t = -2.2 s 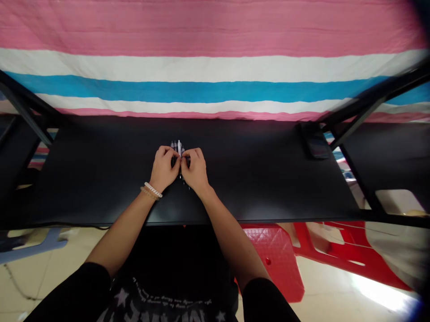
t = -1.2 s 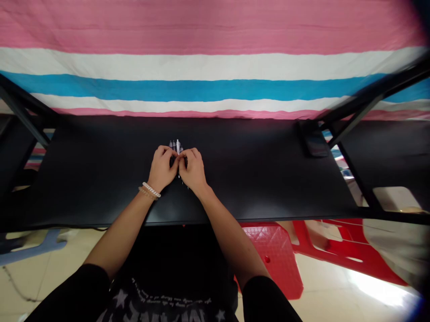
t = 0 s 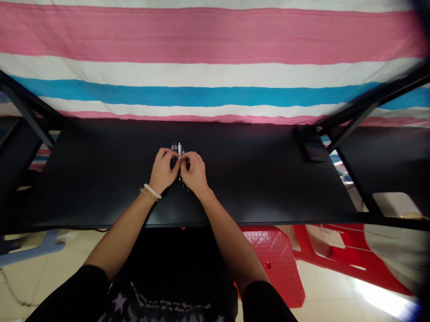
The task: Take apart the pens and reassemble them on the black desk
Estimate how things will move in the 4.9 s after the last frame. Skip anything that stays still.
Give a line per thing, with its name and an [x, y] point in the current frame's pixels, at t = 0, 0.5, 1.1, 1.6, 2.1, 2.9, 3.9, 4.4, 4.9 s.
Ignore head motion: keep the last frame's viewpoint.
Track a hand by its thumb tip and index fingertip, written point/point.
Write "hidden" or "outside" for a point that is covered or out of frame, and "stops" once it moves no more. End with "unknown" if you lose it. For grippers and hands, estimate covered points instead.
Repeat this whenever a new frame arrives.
black and grey gel pen: hidden hidden hidden [185, 172] [181, 167] [172, 152] stops
white gel pen: [180, 160] [180, 160] [172, 160] [166, 165] stops
left hand: [179, 160]/[179, 157] [172, 158]/[174, 154] [167, 157]/[168, 154] [160, 152]/[162, 152] [161, 152]/[163, 151] [169, 146]/[163, 139] [161, 142]/[158, 144] stops
right hand: [185, 162]/[180, 162] [185, 164]/[182, 159] [176, 173]/[178, 157] [189, 200]/[173, 170] [182, 191]/[174, 169] [182, 158]/[175, 153] [183, 156]/[181, 151] stops

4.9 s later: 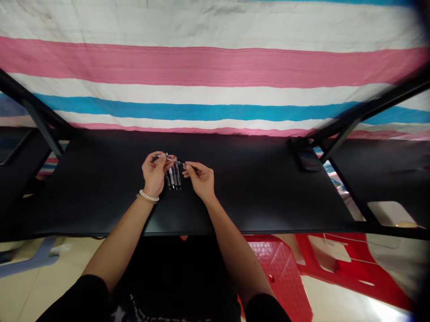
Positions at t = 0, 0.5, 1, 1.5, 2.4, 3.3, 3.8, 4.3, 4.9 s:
right hand: [186, 163]/[184, 162] [186, 164]/[187, 162] [181, 168]/[184, 161] [182, 167]/[182, 165] [180, 169]/[179, 170] [185, 165]/[183, 176] [182, 167]/[180, 174] [181, 168]/[179, 169] [181, 169]/[179, 173]

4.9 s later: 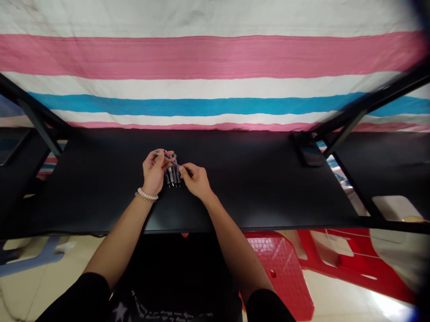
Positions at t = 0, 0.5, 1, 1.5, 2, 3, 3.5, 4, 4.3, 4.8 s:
black and grey gel pen: [172, 162] [176, 163] [182, 162] [184, 160] [184, 160] [181, 164] stops
left hand: [165, 150]/[164, 152] [171, 154]/[169, 153] [166, 155]/[164, 153] [164, 157]/[162, 157] [164, 157]/[162, 158] [168, 159]/[166, 159] stops
right hand: [179, 167]/[178, 171] [185, 166]/[182, 165] [194, 166]/[189, 164] [196, 165]/[192, 162] [196, 165]/[192, 162] [192, 166]/[189, 166] stops

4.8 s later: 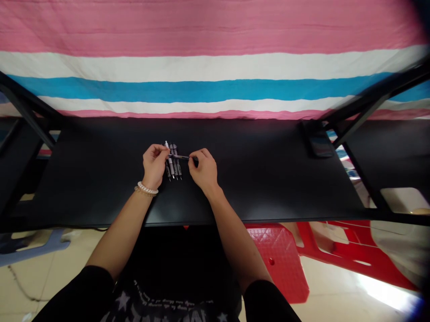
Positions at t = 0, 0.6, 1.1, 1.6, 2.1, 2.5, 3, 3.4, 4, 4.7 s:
black and grey gel pen: [181, 157] [180, 157] [180, 158] [181, 153] [177, 149] [201, 141] [209, 145] [207, 149] stops
black and grey gel pen: [178, 164] [178, 164] [178, 164] [178, 164] [178, 164] [178, 164] [178, 164] [176, 159] [186, 155] [172, 151]
left hand: [169, 151]/[166, 151] [169, 151]/[166, 150] [169, 151]/[167, 151] [162, 148]/[158, 149] [163, 143]/[160, 138] [151, 146]/[148, 145] [153, 147]/[149, 144] [154, 148]/[151, 145] [153, 148]/[151, 148] [165, 144]/[164, 143]
right hand: [192, 158]/[188, 158] [192, 158]/[188, 158] [191, 158]/[187, 158] [190, 158]/[186, 156] [187, 155]/[180, 155] [207, 149]/[202, 148] [207, 151]/[207, 146] [177, 167]/[173, 168] [183, 166]/[183, 167] [181, 157]/[177, 158]

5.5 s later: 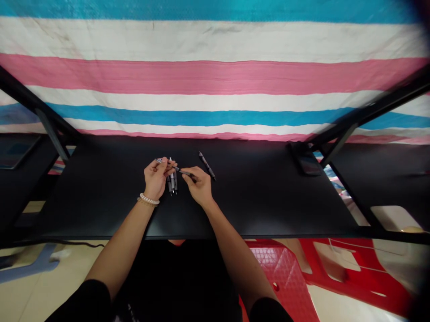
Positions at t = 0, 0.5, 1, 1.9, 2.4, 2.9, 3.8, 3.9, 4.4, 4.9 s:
black and grey gel pen: [176, 168] [176, 169] [182, 167] [174, 168] [174, 168] [173, 168] [207, 160] stops
black and grey gel pen: [169, 183] [169, 183] [169, 183] [169, 183] [169, 183] [169, 183] [165, 178] [166, 178] [173, 172] [176, 167]
left hand: [168, 158]/[168, 160] [167, 157]/[167, 160] [161, 155]/[161, 160] [165, 157]/[165, 160] [166, 157]/[165, 161] [167, 158]/[169, 160] [165, 168]/[162, 159] [165, 167]/[162, 158] [162, 158]/[156, 154] [171, 159]/[168, 160]
right hand: [182, 173]/[180, 170] [182, 173]/[180, 170] [187, 170]/[186, 167] [183, 172]/[183, 170] [183, 172]/[181, 176] [186, 172]/[183, 180] [208, 167]/[212, 164] [208, 168]/[211, 164] [187, 173]/[186, 171] [186, 171]/[180, 168]

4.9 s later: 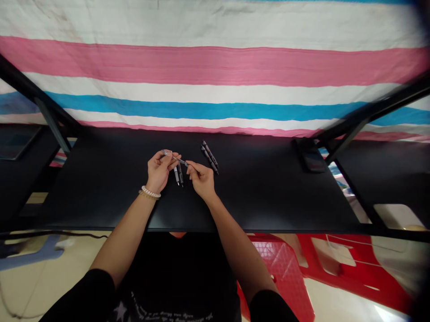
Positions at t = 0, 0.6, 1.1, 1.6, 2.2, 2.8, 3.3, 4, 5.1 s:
black and grey gel pen: [180, 160] [180, 160] [180, 160] [177, 157] [180, 159] [179, 160] [178, 161] [186, 157] [229, 155]
left hand: [174, 152]/[171, 153] [172, 152]/[169, 153] [171, 152]/[168, 154] [164, 149]/[161, 153] [170, 152]/[167, 155] [169, 151]/[165, 155] [172, 152]/[169, 155] [170, 151]/[172, 151] [180, 167]/[183, 164]
right hand: [189, 165]/[183, 162] [187, 164]/[187, 158] [188, 164]/[189, 157] [194, 161]/[193, 159] [189, 163]/[188, 160] [188, 164]/[187, 168] [188, 165]/[184, 169] [198, 160]/[194, 164] [233, 162]/[233, 159]

